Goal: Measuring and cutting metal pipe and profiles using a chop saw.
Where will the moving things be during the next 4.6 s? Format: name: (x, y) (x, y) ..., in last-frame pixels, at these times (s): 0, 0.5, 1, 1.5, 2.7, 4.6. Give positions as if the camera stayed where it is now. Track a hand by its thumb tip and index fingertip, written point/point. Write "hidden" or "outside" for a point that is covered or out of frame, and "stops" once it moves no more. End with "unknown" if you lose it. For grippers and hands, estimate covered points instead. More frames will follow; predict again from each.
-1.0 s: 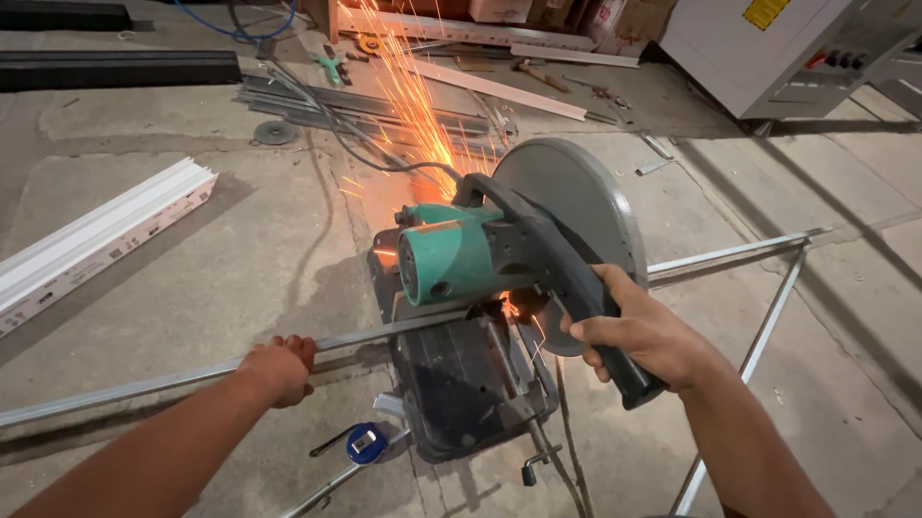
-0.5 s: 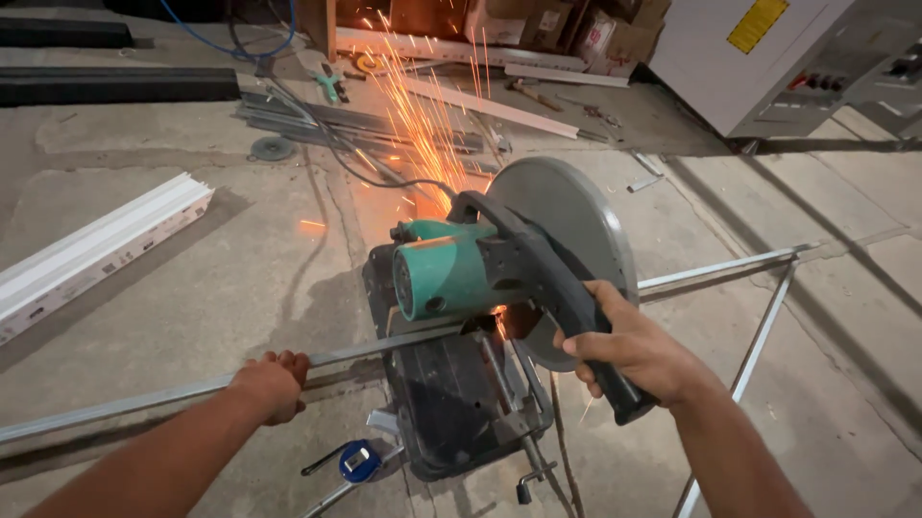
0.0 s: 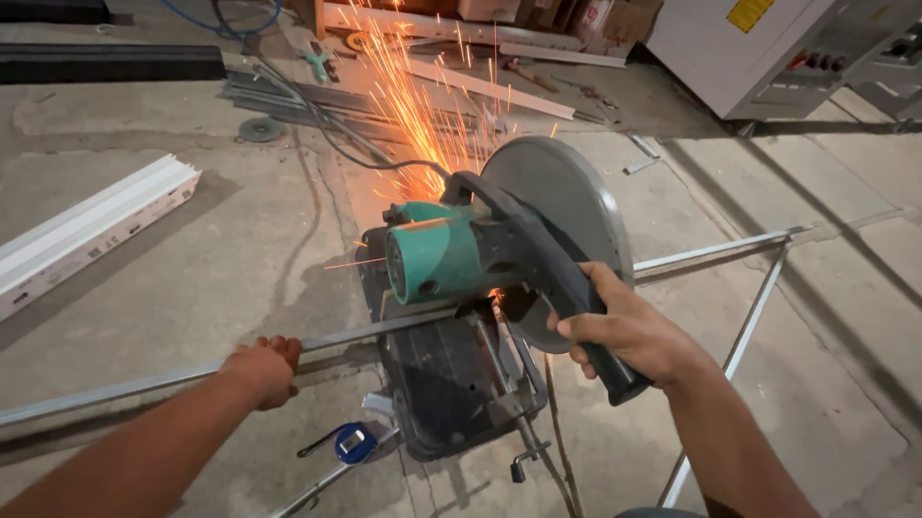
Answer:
green chop saw: (493, 253) (493, 254) (496, 250) (497, 250) (495, 249) (513, 140)
left hand: (292, 392)/(289, 349) (292, 395)/(291, 343) (294, 396)/(292, 338) (297, 393)/(294, 336) (297, 386)/(293, 330) (342, 286)/(312, 293)
right hand: (566, 328)/(564, 279) (568, 325)/(564, 278) (569, 323)/(564, 277) (569, 323)/(566, 276) (564, 332)/(564, 289) (739, 178)/(738, 186)

